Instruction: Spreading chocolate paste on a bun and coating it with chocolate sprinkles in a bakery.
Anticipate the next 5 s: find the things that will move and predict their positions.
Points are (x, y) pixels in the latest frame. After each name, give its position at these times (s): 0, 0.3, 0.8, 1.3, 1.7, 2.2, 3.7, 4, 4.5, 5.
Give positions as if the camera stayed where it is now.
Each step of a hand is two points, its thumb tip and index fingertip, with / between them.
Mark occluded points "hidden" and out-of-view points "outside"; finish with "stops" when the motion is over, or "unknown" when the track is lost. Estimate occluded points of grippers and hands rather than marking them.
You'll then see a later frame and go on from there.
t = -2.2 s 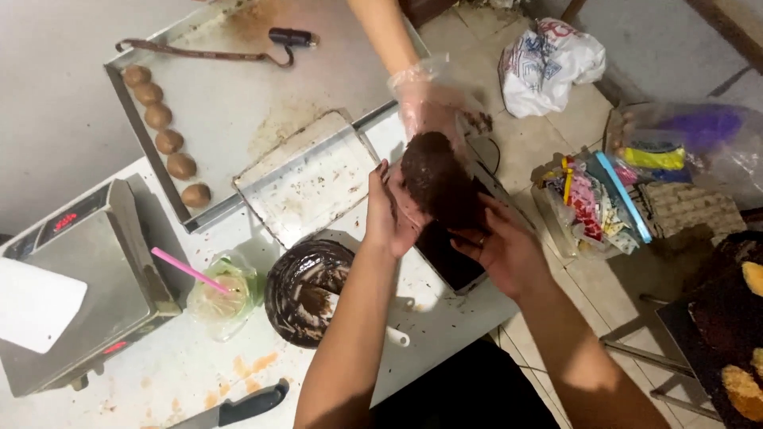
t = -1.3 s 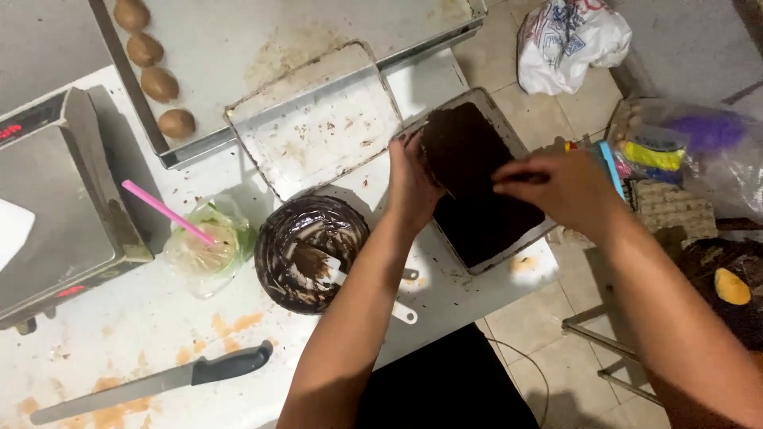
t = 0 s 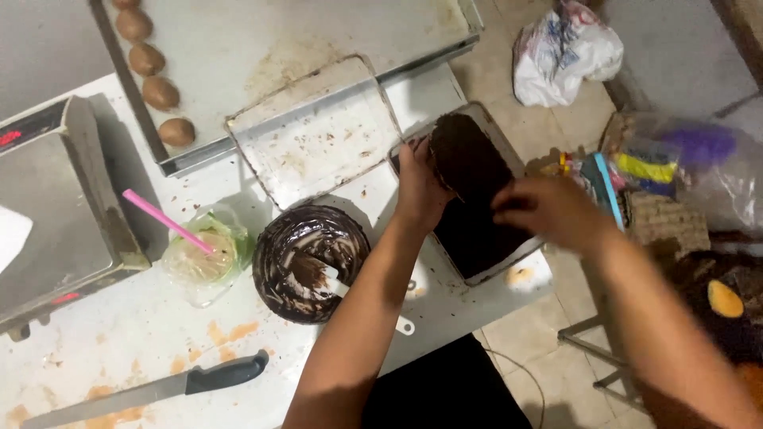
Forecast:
chocolate sprinkle-coated bun: (470, 161) (468, 157) (469, 156) (471, 159) (456, 149) (450, 146) outside (731, 352) (682, 321) (685, 321)
left hand: (412, 129)/(440, 122) (409, 130)/(440, 115) (422, 134)/(448, 123) (418, 136)/(441, 121) (402, 120)/(434, 108) (395, 128)/(426, 118) outside outside/(748, 325) (699, 299)/(682, 298) (716, 301)/(684, 301)
right hand: (496, 211)/(492, 201) (487, 240)/(480, 227) (495, 174)/(498, 170) (515, 200)/(510, 182) (494, 218)/(487, 203) (491, 217)/(489, 211) outside outside/(752, 361) (752, 339)/(711, 340) (738, 336)/(704, 336)

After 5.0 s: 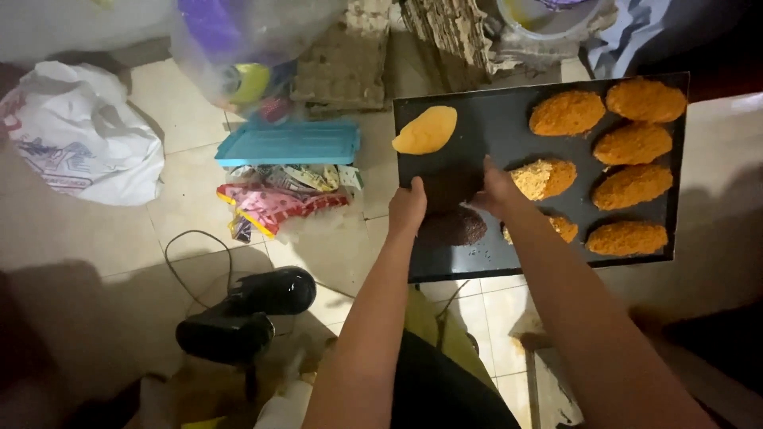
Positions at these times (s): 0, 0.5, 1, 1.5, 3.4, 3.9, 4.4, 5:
golden split bun: (426, 130) (426, 130) (426, 130) (426, 130) (426, 130) (420, 111) outside outside
left hand: (419, 180)/(418, 197) (400, 295)/(412, 281) outside outside unknown
right hand: (483, 153)/(477, 169) (538, 281)/(504, 278) outside outside (458, 180)/(446, 154) (435, 133)/(421, 96) outside outside

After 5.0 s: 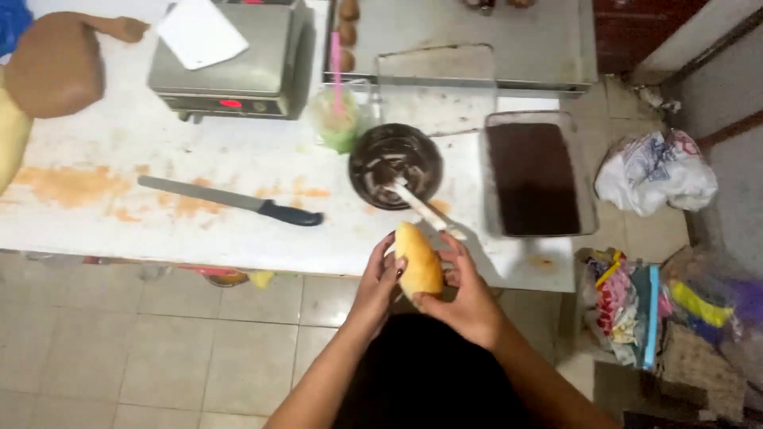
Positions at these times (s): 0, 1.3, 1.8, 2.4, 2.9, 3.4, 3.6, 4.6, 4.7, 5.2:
golden split bun: (418, 261) (346, 192) (313, 178) (290, 175) (316, 177) (321, 178) (318, 180) (269, 170) (265, 169) (276, 172)
white spatula: (417, 205) (417, 205) hidden hidden hidden hidden hidden (373, 192) (393, 188) (373, 182)
left hand: (406, 257)/(395, 231) (332, 219)/(322, 206) (308, 202)/(303, 173) (311, 220)/(313, 184) (319, 197)/(310, 184) (323, 195)/(317, 181) (311, 195)/(309, 186) (262, 187)/(260, 178) (261, 188)/(258, 180) (269, 198)/(273, 186)
right hand: (413, 300)/(445, 234) (360, 217)/(357, 181) (335, 200)/(334, 170) (314, 189)/(315, 151) (347, 190)/(356, 173) (339, 196)/(353, 174) (336, 198)/(349, 178) (373, 212)/(388, 209) (393, 203)/(403, 199) (387, 190)/(388, 198)

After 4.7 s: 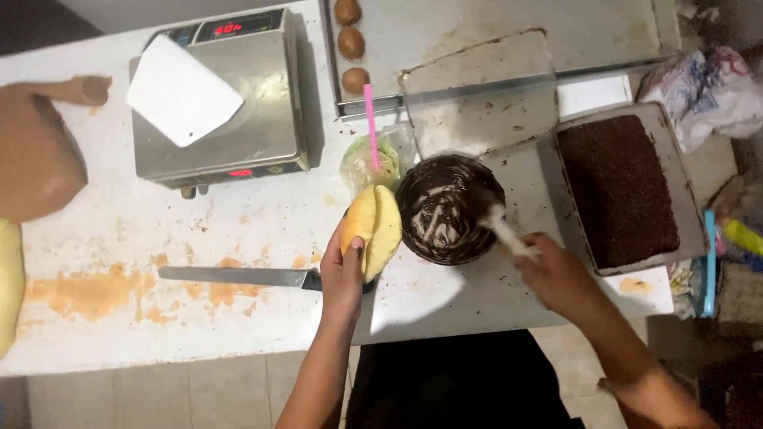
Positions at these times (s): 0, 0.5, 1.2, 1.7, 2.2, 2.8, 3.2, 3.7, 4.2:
golden split bun: (372, 231) (384, 236) (379, 248) (372, 250) (369, 270) (373, 248) (399, 232) (418, 221) (418, 225)
white spatula: (502, 229) (477, 216) (473, 218) (473, 219) (495, 177) (461, 257) (495, 240) (469, 241) (476, 239)
left hand: (356, 235)/(347, 215) (366, 249)/(364, 222) (367, 251)/(361, 235) (358, 257)/(350, 235) (353, 282)/(339, 256) (361, 253)/(347, 231) (391, 236)/(374, 213) (402, 223)/(399, 202) (398, 229)/(388, 209)
right hand: (509, 258)/(514, 245) (498, 236)/(495, 241) (490, 225)/(485, 225) (516, 238)/(500, 230) (547, 190)/(519, 185) (503, 262)/(490, 255) (547, 267)/(526, 251) (523, 301)/(496, 259) (538, 295)/(517, 269)

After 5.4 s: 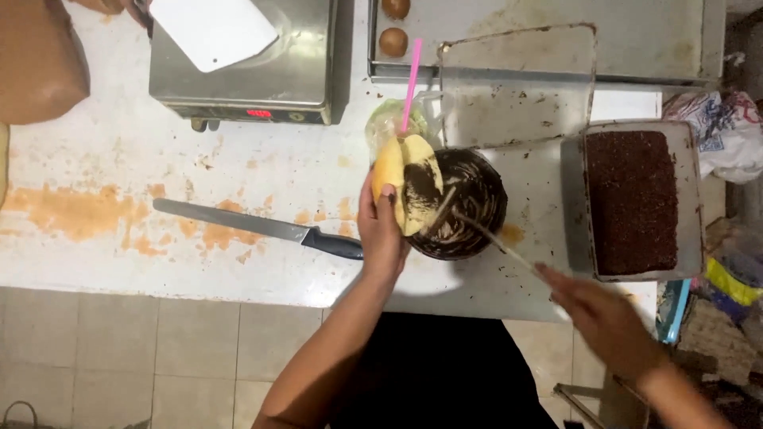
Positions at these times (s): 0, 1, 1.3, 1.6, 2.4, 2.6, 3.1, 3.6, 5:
golden split bun: (408, 184) (345, 214) (345, 221) (351, 224) (355, 228) (356, 223) (348, 209) (397, 199) (361, 231)
white spatula: (489, 238) (475, 196) (465, 205) (464, 220) (457, 233) (486, 217) (464, 226) (458, 254) (474, 199)
left hand: (387, 188)/(379, 167) (322, 222)/(318, 199) (321, 229)/(316, 207) (326, 230)/(325, 206) (331, 234)/(320, 212) (334, 228)/(325, 207) (326, 218)/(315, 195) (367, 201)/(368, 180) (335, 241)/(338, 208)
right hand: (554, 294)/(539, 264) (514, 198)/(503, 195) (506, 201)/(493, 198) (511, 223)/(491, 217) (488, 245)/(484, 243) (512, 235)/(512, 239) (506, 238)/(494, 227) (521, 297)/(492, 278) (539, 224)/(509, 209)

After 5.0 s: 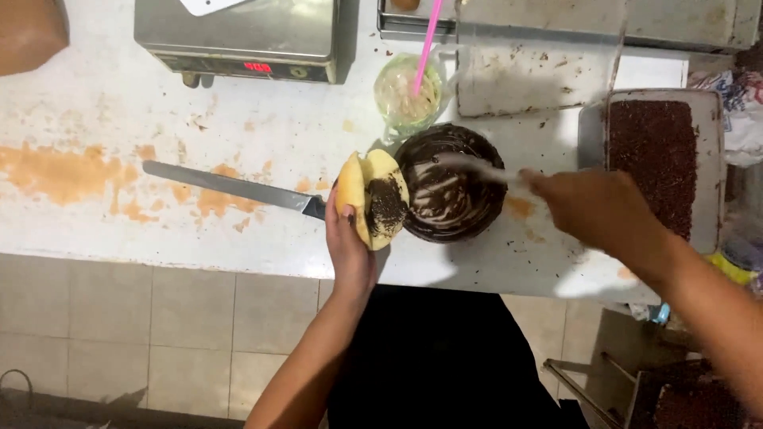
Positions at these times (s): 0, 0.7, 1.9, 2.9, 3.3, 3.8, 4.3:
golden split bun: (372, 199) (375, 168) (386, 204) (385, 193) (380, 193) stops
white spatula: (489, 172) (478, 199) (497, 157) (470, 214) (480, 192) (482, 208) (474, 208)
left hand: (345, 208)/(347, 176) (341, 167)/(365, 142) (356, 201)/(371, 174) (353, 192)/(370, 164) (347, 190)/(368, 166) stops
right hand: (557, 199)/(526, 183) (553, 200)/(507, 189) (565, 154)/(531, 151) (521, 222)/(487, 198) (549, 213)/(513, 201) (546, 203)/(520, 199) (526, 193)/(508, 202)

